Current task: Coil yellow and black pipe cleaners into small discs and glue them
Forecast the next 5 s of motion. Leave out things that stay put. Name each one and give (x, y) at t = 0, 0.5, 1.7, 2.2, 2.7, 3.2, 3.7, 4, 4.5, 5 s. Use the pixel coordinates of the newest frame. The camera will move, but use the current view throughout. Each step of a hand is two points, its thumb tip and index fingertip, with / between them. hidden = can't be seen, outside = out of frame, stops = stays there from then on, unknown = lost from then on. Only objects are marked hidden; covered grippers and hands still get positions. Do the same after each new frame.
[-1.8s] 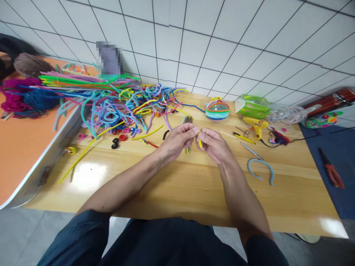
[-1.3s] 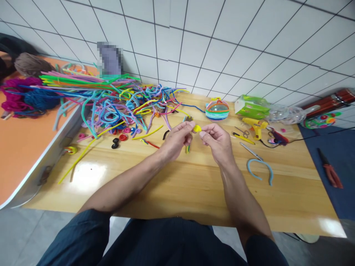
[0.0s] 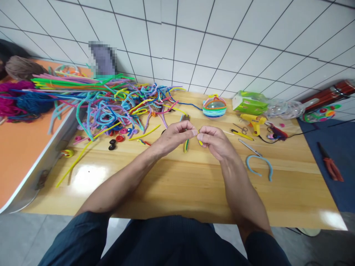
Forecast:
short coiled yellow pipe cleaner: (199, 137) (194, 128) (193, 128) (194, 127) stops
left hand: (203, 132)/(194, 134) (197, 126)/(191, 129) (195, 123)/(190, 129) (194, 124)/(189, 129) (198, 124)/(194, 130) (200, 126)/(192, 131) (194, 125)/(191, 128) (195, 124)/(191, 131) (196, 125)/(191, 130) (199, 128)/(193, 132)
right hand: (195, 136)/(200, 139) (190, 130)/(194, 132) (195, 129)/(196, 132) (194, 130)/(198, 125) (197, 130)/(201, 122) (195, 131)/(195, 127) (194, 131)/(192, 127) (195, 131)/(194, 127) stops

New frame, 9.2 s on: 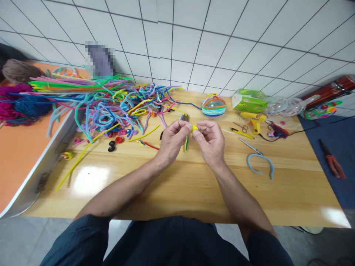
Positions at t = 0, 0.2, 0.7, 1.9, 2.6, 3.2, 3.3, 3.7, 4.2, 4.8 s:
short coiled yellow pipe cleaner: (194, 129) (195, 128) (196, 128) (195, 129) (192, 126) (195, 128) (195, 128) (195, 130) (203, 150) (208, 159)
left hand: (193, 125)/(189, 130) (192, 122)/(189, 128) (196, 126)/(190, 130) (197, 127)/(190, 133) (192, 124)/(187, 129) (199, 126)/(192, 132) (200, 126)/(193, 133) (198, 134)/(195, 139) (202, 153)/(200, 155) (208, 160)/(205, 162)
right hand: (193, 131)/(197, 124) (196, 129)/(200, 125) (194, 129)/(199, 126) (193, 131)/(195, 137) (191, 132)/(193, 131) (196, 130)/(193, 128) (196, 130)/(193, 128) (195, 132)/(195, 132) (208, 150)/(206, 152) (224, 151)/(222, 150)

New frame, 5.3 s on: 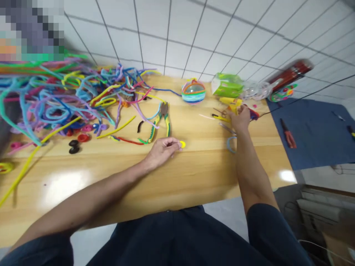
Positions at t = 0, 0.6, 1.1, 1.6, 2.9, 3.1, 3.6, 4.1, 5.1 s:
yellow hot glue gun: (233, 104) (224, 121) (215, 124) (212, 129) (207, 133) stops
right hand: (229, 112)/(236, 109) (215, 122)/(218, 119) (210, 129)/(211, 127) (203, 135)/(209, 133) (205, 139)/(207, 136) (205, 139)/(207, 136) (204, 139)/(207, 136) stops

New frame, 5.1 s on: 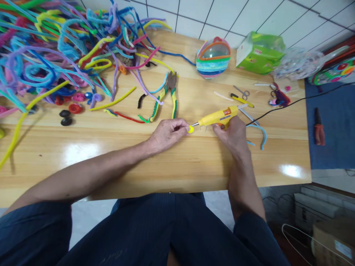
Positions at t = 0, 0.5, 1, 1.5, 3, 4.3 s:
short coiled yellow pipe cleaner: (190, 129) (190, 128) (190, 127) (191, 128) (194, 137) (186, 118)
yellow hot glue gun: (220, 117) (223, 116) (221, 116) (221, 116) (282, 93) (275, 95)
left hand: (189, 129)/(188, 134) (188, 128)/(188, 132) (191, 126)/(188, 130) (190, 128)/(188, 132) (189, 135)/(190, 141) (187, 118)/(185, 124)
right hand: (214, 123)/(219, 121) (217, 123)/(222, 122) (214, 124)/(219, 121) (213, 122)/(218, 124) (273, 96)/(275, 97) (194, 119)/(194, 120)

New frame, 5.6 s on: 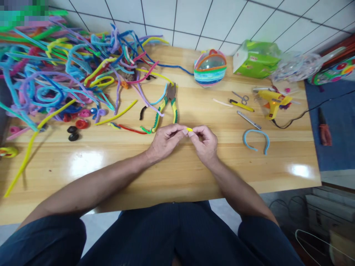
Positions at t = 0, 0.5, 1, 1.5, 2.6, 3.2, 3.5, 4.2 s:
short coiled yellow pipe cleaner: (189, 130) (191, 136) (191, 137) (185, 124) (199, 142) (168, 98) (192, 129) (190, 132)
left hand: (188, 132)/(190, 134) (187, 139)/(195, 135) (188, 139)/(195, 136) (184, 124)/(185, 126) (200, 143)/(199, 144) (168, 101)/(167, 101) (191, 131)/(190, 131) (191, 133)/(190, 135)
right hand: (189, 132)/(190, 134) (191, 137)/(190, 138) (191, 138)/(192, 141) (183, 152)/(196, 157) (178, 151)/(184, 156) (192, 143)/(200, 152) (188, 138)/(189, 129) (191, 134)/(192, 134)

